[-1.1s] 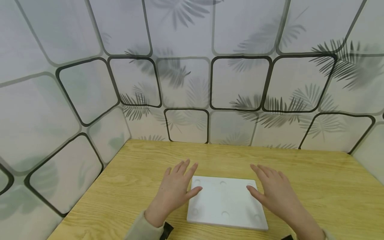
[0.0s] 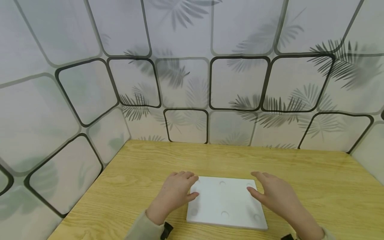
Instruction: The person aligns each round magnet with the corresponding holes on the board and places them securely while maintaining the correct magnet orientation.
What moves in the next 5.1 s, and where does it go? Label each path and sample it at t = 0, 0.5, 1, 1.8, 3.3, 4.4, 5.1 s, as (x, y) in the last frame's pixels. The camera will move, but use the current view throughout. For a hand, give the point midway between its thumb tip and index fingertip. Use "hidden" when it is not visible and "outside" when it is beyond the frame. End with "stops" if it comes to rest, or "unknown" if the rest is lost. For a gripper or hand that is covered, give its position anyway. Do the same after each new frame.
left hand: (198, 187) (201, 192) (202, 197) (202, 203) (200, 207) stops
right hand: (249, 181) (250, 182) (250, 181) (250, 182) (250, 183) (266, 189) (274, 195)

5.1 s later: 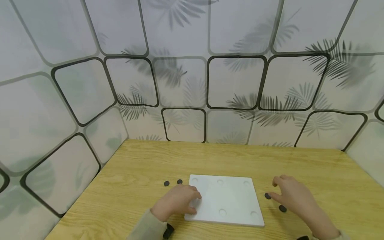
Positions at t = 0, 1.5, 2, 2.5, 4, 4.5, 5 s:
right hand: (271, 192) (280, 204) (281, 206) (282, 208) (284, 210) (282, 211) (282, 208)

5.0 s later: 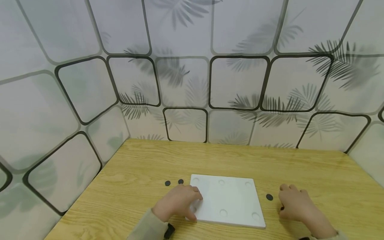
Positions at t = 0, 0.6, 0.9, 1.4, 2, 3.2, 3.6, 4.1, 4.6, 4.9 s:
round black magnet: (282, 208) (277, 205) (270, 201) (254, 195) (254, 201) (253, 211) (254, 214) stops
right hand: (283, 209) (277, 206) (271, 203) (257, 197) (255, 204) (254, 214) stops

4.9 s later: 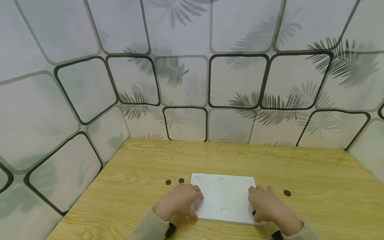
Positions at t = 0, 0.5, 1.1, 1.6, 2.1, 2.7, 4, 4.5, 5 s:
right hand: (256, 213) (257, 212) (254, 205) (262, 200) (265, 197) (266, 194) (270, 194) stops

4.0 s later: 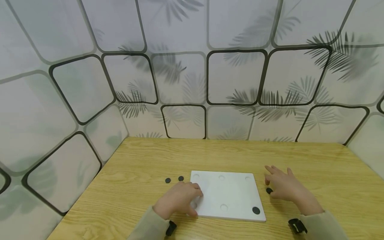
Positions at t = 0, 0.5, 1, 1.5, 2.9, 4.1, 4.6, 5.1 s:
round black magnet: (269, 191) (269, 191) (270, 191) (271, 195) (272, 198) (269, 194) (264, 189) (261, 182)
right hand: (269, 191) (269, 191) (270, 193) (272, 196) (274, 200) (272, 196) (266, 191) (263, 184)

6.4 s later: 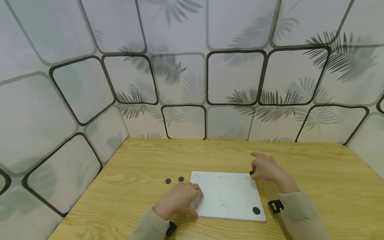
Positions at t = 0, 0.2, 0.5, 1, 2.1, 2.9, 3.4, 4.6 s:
right hand: (253, 175) (253, 176) (251, 177) (250, 178) (250, 179) (249, 178) (249, 179) (267, 183)

